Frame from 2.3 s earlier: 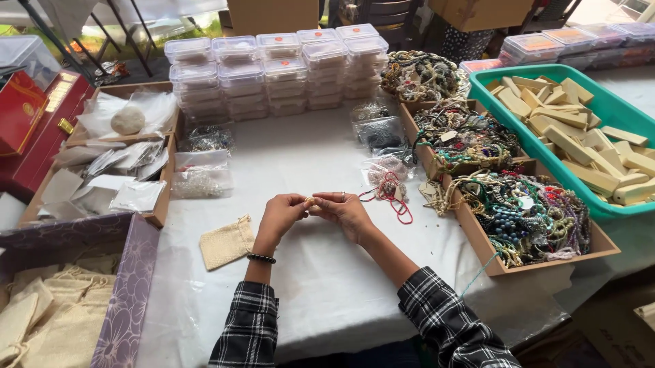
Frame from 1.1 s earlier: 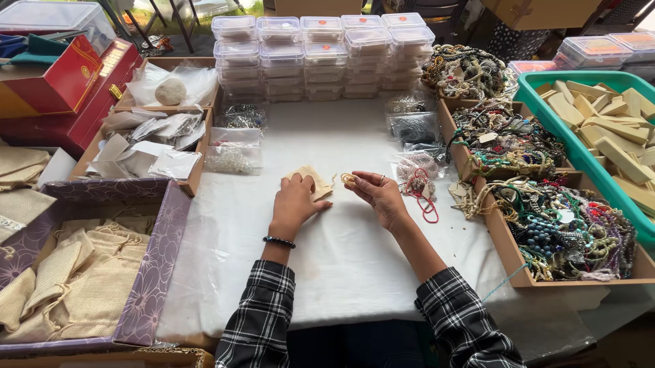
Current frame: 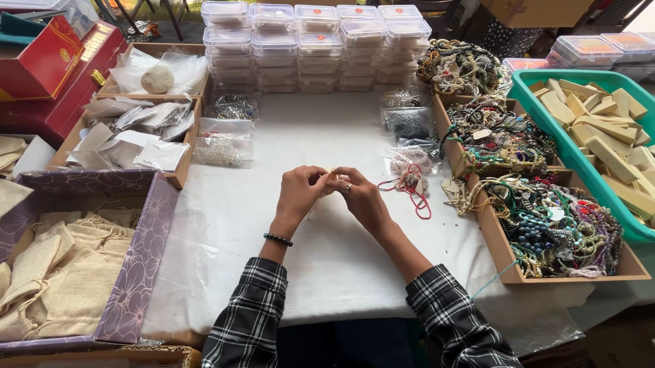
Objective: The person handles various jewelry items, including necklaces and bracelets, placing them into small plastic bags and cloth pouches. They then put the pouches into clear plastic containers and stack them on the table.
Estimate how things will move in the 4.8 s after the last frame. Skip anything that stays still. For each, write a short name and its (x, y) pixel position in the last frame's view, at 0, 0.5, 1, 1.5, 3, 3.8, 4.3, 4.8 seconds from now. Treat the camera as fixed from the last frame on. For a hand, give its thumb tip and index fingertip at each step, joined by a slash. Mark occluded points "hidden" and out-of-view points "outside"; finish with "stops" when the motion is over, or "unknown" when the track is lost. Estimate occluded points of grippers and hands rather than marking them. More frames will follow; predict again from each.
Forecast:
beige cloth drawstring pouch: (325, 184) (326, 185) (332, 189) (331, 191) (340, 204) (392, 184) (346, 193) (335, 187)
left hand: (325, 174)/(325, 172) (326, 171)/(325, 169) (332, 173)/(332, 173) (333, 174)/(331, 171) (343, 186)/(333, 171) (318, 161)/(341, 171) (335, 173)/(352, 182) (334, 179)/(338, 180)
right hand: (334, 188)/(327, 183) (337, 187)/(328, 182) (337, 191)/(334, 182) (334, 196)/(334, 187) (349, 179)/(348, 169) (390, 177)/(385, 177) (353, 180)/(353, 174) (358, 183)/(358, 177)

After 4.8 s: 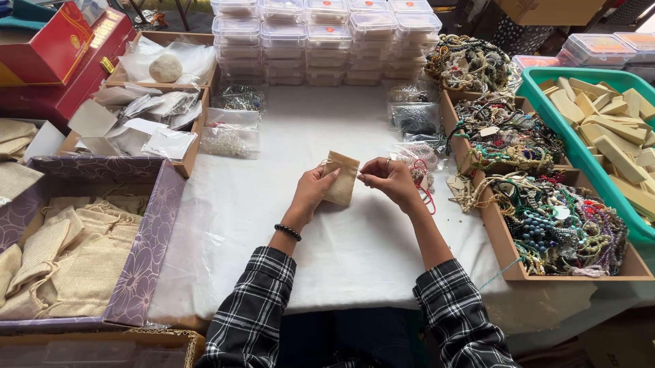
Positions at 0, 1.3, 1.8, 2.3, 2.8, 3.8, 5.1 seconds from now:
beige cloth drawstring pouch: (340, 179) (350, 187) (343, 181) (345, 173) stops
left hand: (339, 171)/(342, 173) (352, 183)/(354, 181) (331, 156)/(337, 152) (343, 165)/(348, 161) (341, 165)/(345, 162) (348, 172)/(352, 172) (346, 170)/(348, 169)

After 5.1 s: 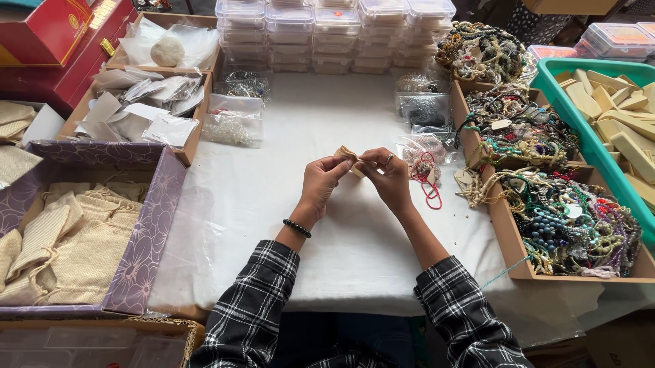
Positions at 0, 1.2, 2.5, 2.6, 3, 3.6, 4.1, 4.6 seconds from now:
beige cloth drawstring pouch: (350, 162) (349, 164) (337, 159) (340, 159) (333, 156) (355, 155) (362, 151) (362, 153)
left hand: (351, 162)/(353, 162) (347, 158)/(336, 150) (344, 160)/(350, 151) (340, 160)/(353, 149) (330, 149)/(345, 142) (298, 92)/(276, 53) outside outside
right hand: (357, 167)/(360, 161) (360, 169)/(360, 155) (350, 172)/(348, 165) (350, 171)/(349, 164) (344, 174)/(341, 163) (364, 158)/(362, 157) (370, 157)/(369, 155) (370, 160)/(367, 156)

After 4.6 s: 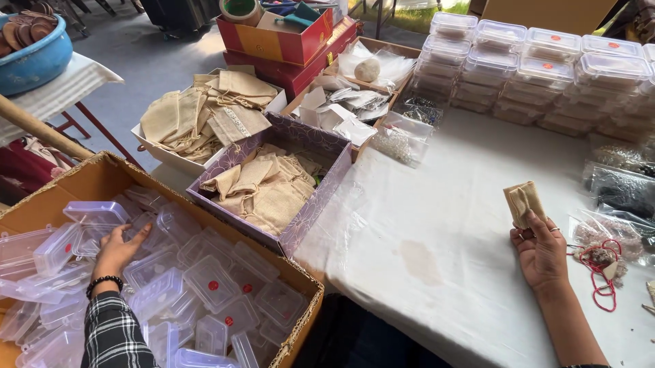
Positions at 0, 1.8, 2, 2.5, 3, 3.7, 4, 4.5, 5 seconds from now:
beige cloth drawstring pouch: (524, 204) (552, 205) (563, 208) (500, 215) (482, 224) (489, 229) (496, 225) stops
clear plastic lidded container: (97, 214) hidden (532, 180) (487, 230) (495, 228) (500, 230) (507, 228) (505, 228) (507, 222)
right hand: (532, 214)/(529, 210) (562, 217)/(551, 212) (571, 220)/(556, 212) (507, 226)/(509, 221) (512, 235)/(501, 227) (514, 242)/(513, 247) (504, 237)/(531, 211) (507, 240)/(520, 211) (516, 235)/(528, 206)

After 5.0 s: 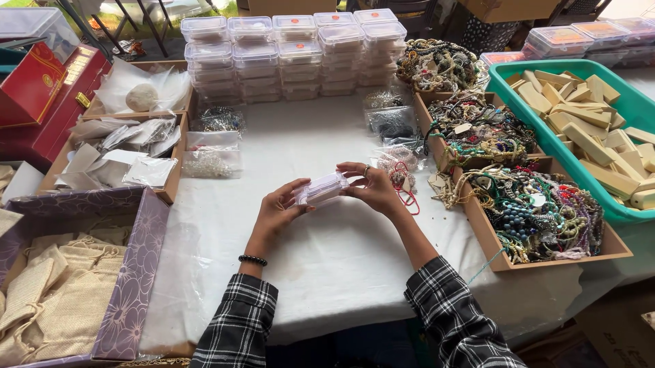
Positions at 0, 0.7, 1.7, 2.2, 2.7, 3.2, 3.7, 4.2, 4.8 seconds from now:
beige cloth drawstring pouch: (323, 191) (323, 193) (318, 188) (302, 55) hidden hidden hidden hidden hidden
clear plastic lidded container: (322, 189) (322, 191) (315, 185) (300, 53) (297, 51) (298, 36) stops
beige cloth drawstring pouch: hidden hidden hidden hidden hidden hidden hidden (65, 244) (245, 186)
left hand: (311, 210)/(308, 179) (310, 203)/(306, 177) (308, 196)/(292, 164) (296, 194)/(280, 172) (296, 195)/(289, 177) (308, 196)/(308, 193) (310, 197)/(310, 193) (308, 195)/(309, 193) (280, 176)/(293, 171)
right hand: (340, 193)/(337, 166) (338, 192)/(338, 173) (332, 180)/(337, 170) (303, 66)/(302, 70) (294, 51)/(288, 58) (203, 128)/(196, 128) (78, 267)/(53, 272) (75, 255)/(71, 255) (269, 165)/(263, 163)

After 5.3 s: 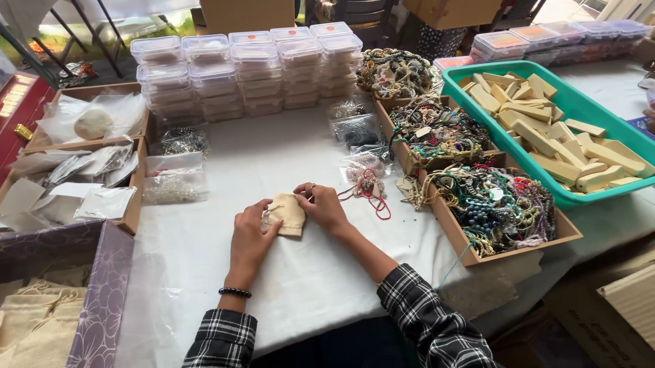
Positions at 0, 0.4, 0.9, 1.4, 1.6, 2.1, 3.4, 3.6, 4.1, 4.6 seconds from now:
beige cloth drawstring pouch: (286, 216) (262, 212) (241, 217) stops
pale bead strand with red cord: (368, 191) (369, 188) (326, 214) (299, 218) (307, 209) (386, 192) stops
translucent pinkish bead bracelet: (366, 182) (373, 177) (319, 197) (272, 200) (258, 199) (254, 219) (305, 212) (324, 206) (275, 203) hidden
small paper tag on string: hidden hidden hidden hidden hidden (279, 220) (264, 228) (262, 229) (326, 226) (337, 212)
left hand: (281, 223)/(270, 200) (254, 219)/(252, 205) (308, 220)/(299, 199) (269, 198)/(279, 196) (256, 198)/(267, 193) (236, 196)/(246, 188) (289, 167)/(313, 170) (321, 194)/(321, 195) (277, 191)/(291, 198) (277, 194)/(294, 194)
right hand: (297, 194)/(296, 189) (379, 165)/(379, 161) (326, 194)/(322, 189) (314, 224)/(307, 207) (347, 205)/(347, 199) (397, 173)/(395, 161) (313, 196)/(293, 198) (320, 191)/(304, 193) (337, 161)/(331, 162) (325, 170)/(330, 166)

